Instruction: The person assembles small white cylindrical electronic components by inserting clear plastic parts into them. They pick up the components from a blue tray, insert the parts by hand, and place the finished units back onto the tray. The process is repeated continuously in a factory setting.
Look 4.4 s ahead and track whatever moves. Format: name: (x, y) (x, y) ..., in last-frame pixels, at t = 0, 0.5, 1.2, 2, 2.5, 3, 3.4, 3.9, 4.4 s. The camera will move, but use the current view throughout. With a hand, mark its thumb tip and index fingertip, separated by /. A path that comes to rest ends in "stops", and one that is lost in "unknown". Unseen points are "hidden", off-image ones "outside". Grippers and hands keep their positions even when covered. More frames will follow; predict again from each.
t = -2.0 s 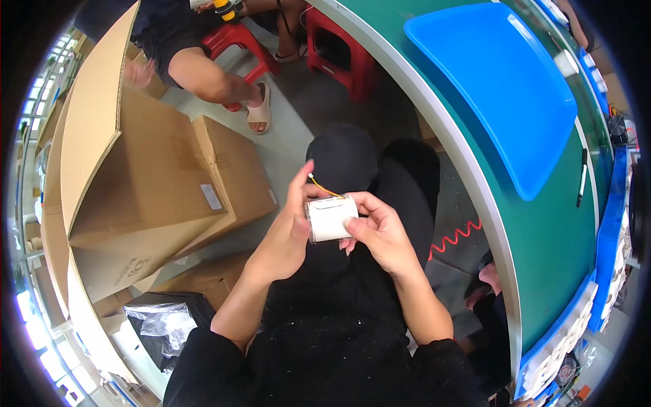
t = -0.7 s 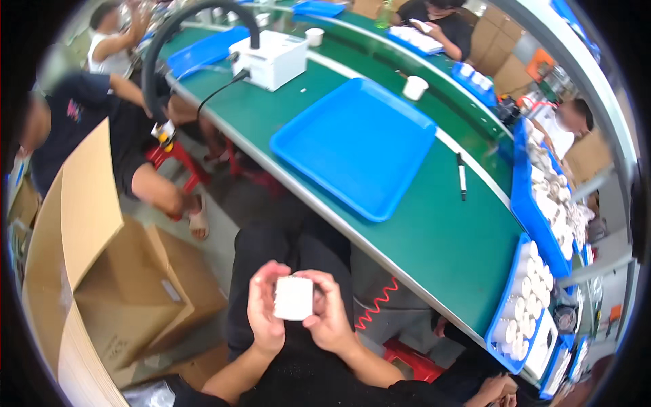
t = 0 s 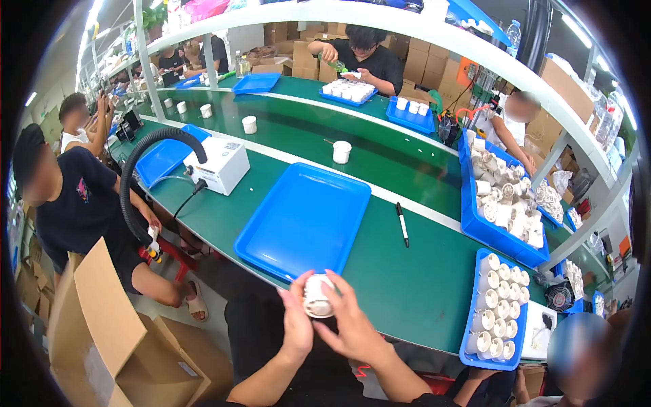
white cylindrical component with clear cover: (319, 295) (381, 172) (386, 156) (381, 147) (377, 140) stops
blue plastic tray: (305, 222) (307, 224) (307, 221) (386, 228) (402, 232) (393, 206) (387, 127) (358, 106) (340, 102)
left hand: (279, 289)/(311, 272) (292, 305)/(288, 275) (259, 276)/(264, 269) (330, 324)/(342, 325) (299, 250)/(291, 227) (342, 248)/(351, 253) (369, 150)/(374, 159) (358, 112)/(360, 117) (339, 107)/(341, 113)
right hand: (318, 322)/(327, 282) (372, 178)/(394, 168) (377, 164)/(397, 152) (359, 336)/(365, 306) (406, 324)/(400, 303) (414, 296)/(401, 275) (402, 324)/(419, 306) (410, 321)/(424, 308) (411, 323)/(424, 308)

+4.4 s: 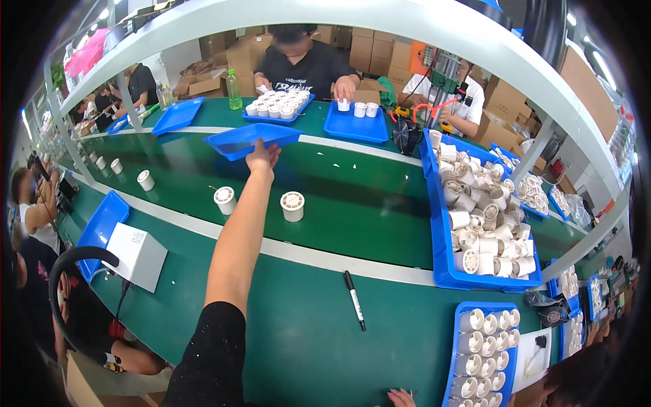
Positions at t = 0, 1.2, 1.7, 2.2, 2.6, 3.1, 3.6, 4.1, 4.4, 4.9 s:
blue plastic tray: (252, 139) (209, 146) (282, 108) stops
blue tray of white components: (278, 108) (278, 108) (255, 118) (211, 158) (198, 164) (188, 222) (213, 329) (231, 341) (229, 337) (233, 341)
left hand: (259, 137)/(265, 143) (247, 127)/(246, 136) (227, 131)/(245, 127) (193, 174)/(205, 164) (188, 186)/(198, 173) (152, 268)/(167, 242) (176, 385)/(191, 364) (177, 372)/(186, 353) (180, 374)/(200, 363) (207, 394)/(243, 387)
right hand: outside/(392, 395) outside/(390, 395) outside/(393, 396) outside/(390, 395) outside/(394, 392) outside/(385, 394) outside/(286, 384) outside/(280, 379) (271, 405)/(278, 373) (286, 381)/(285, 362)

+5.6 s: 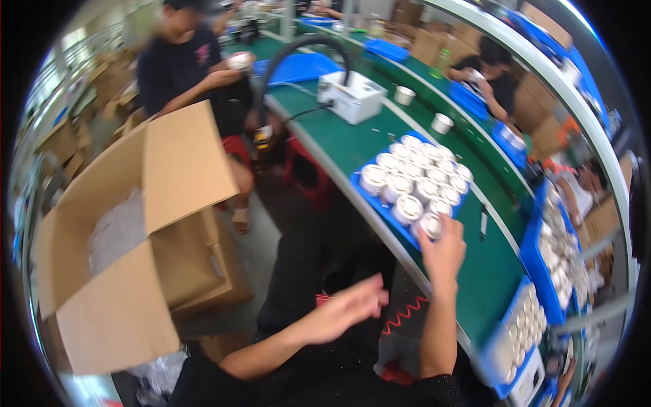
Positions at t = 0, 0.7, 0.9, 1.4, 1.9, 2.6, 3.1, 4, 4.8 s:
white cylindrical component with wire: (430, 226) (290, 198) (274, 190) (263, 171) (257, 171) (303, 190) (325, 220) (328, 239) (327, 256)
clear plastic cover: hidden hidden hidden hidden hidden (251, 199) (270, 175) (289, 242) (309, 263)
left hand: (371, 307)/(379, 279) (109, 248)/(107, 229) (117, 246)/(118, 226) (107, 236)/(98, 221) (195, 350)/(260, 381) (239, 199)/(251, 198) (258, 166)/(270, 171) (298, 255)/(282, 227) (320, 278)/(307, 249)
right hand: (428, 231)/(449, 217) (300, 194)/(286, 195) (282, 187)/(270, 185) (269, 165)/(266, 165) (267, 160)/(257, 166) (317, 182)/(302, 185) (336, 215)/(317, 219) (324, 244)/(327, 229) (342, 247)/(327, 243)

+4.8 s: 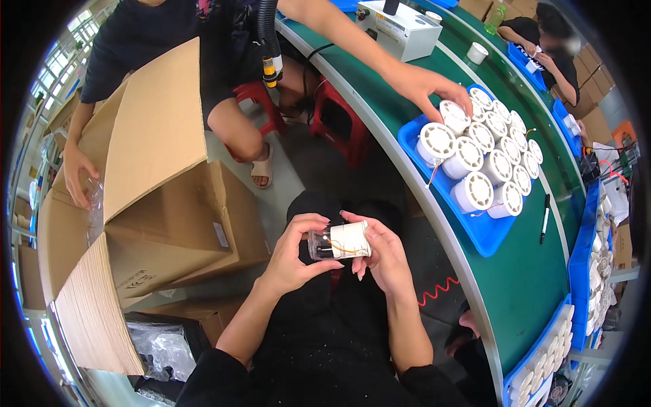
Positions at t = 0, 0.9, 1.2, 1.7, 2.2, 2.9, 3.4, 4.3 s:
white cylindrical component with wire: (350, 240) (342, 254) (348, 252) (356, 269) (361, 274) (360, 276) (370, 274) (363, 281)
clear plastic cover: (325, 244) (337, 256) (344, 253) (353, 269) (358, 275) (357, 276) (353, 277) (360, 282)
left hand: (338, 266)/(323, 226) (351, 282)/(341, 236) (360, 280)/(349, 234) (365, 300)/(363, 251) (369, 307)/(368, 257) (368, 304)/(367, 256) (365, 301)/(362, 255) (372, 311)/(372, 265)
right hand: (371, 227)/(352, 218) (352, 268)/(349, 225) (360, 269)/(356, 222) (372, 292)/(365, 237) (376, 297)/(371, 245) (375, 296)/(373, 246) (384, 294)/(383, 246) (375, 306)/(375, 257)

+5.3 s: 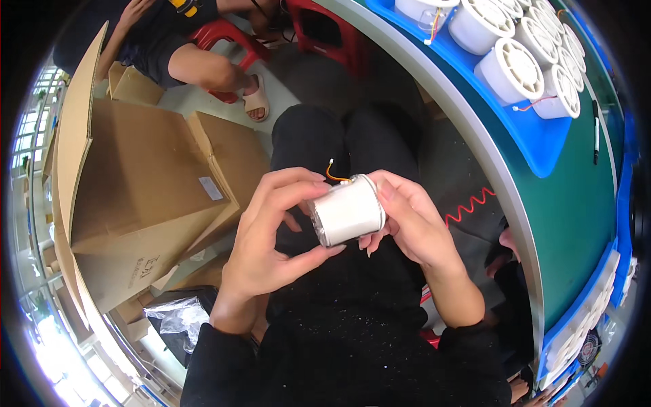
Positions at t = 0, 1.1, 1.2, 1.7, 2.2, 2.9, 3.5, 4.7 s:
white cylindrical component with wire: (348, 211) (347, 197) (341, 206) (356, 238) hidden (579, 79) hidden hidden
clear plastic cover: (344, 212) (346, 199) (341, 208) (355, 240) (603, 98) (578, 79) hidden hidden
white cylindrical component with wire: (425, 8) (425, 8) (425, 8) (425, 8) (425, 8) (425, 8) (425, 8) (247, 55)
left hand: (332, 247)/(322, 183) (298, 183)/(358, 184) (272, 186)/(315, 155) (253, 210)/(367, 167) (371, 136)/(349, 57) (95, 368)/(99, 362) (121, 146)/(127, 159) (225, 354)/(248, 339)
right hand: (376, 183)/(351, 189) (343, 228)/(373, 160) (350, 230)/(368, 171) (361, 251)/(390, 188) unknown

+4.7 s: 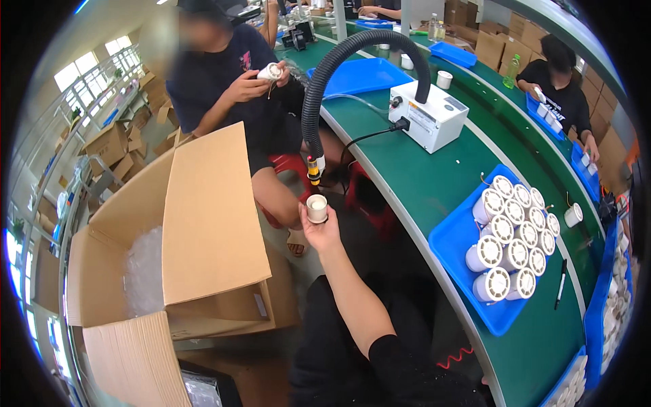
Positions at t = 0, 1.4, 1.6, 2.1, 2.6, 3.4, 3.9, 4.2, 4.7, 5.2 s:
white cylindrical component with wire: (317, 209) (389, 264) (379, 271) (392, 317) (396, 341) (396, 347) (406, 335) (406, 341) (390, 349) (373, 317)
clear plastic cover: hidden (335, 227) (338, 264) (369, 313) (393, 342) (393, 348) (404, 334) (406, 341) (349, 357) hidden
left hand: outside (315, 210)/(336, 218) (321, 246)/(343, 251) (357, 294)/(378, 297) (374, 325)/(393, 321) (374, 327)/(396, 330) (389, 363)/(399, 320) (400, 364)/(404, 324) (355, 366)/(343, 357) outside
right hand: (326, 203)/(312, 200) (380, 274)/(397, 248) (371, 285)/(384, 255) (386, 340)/(408, 299) (388, 372)/(413, 321) (395, 378)/(419, 323) (438, 333)/(407, 330) (438, 345)/(412, 340) (407, 350)/(398, 330) (374, 307)/(367, 306)

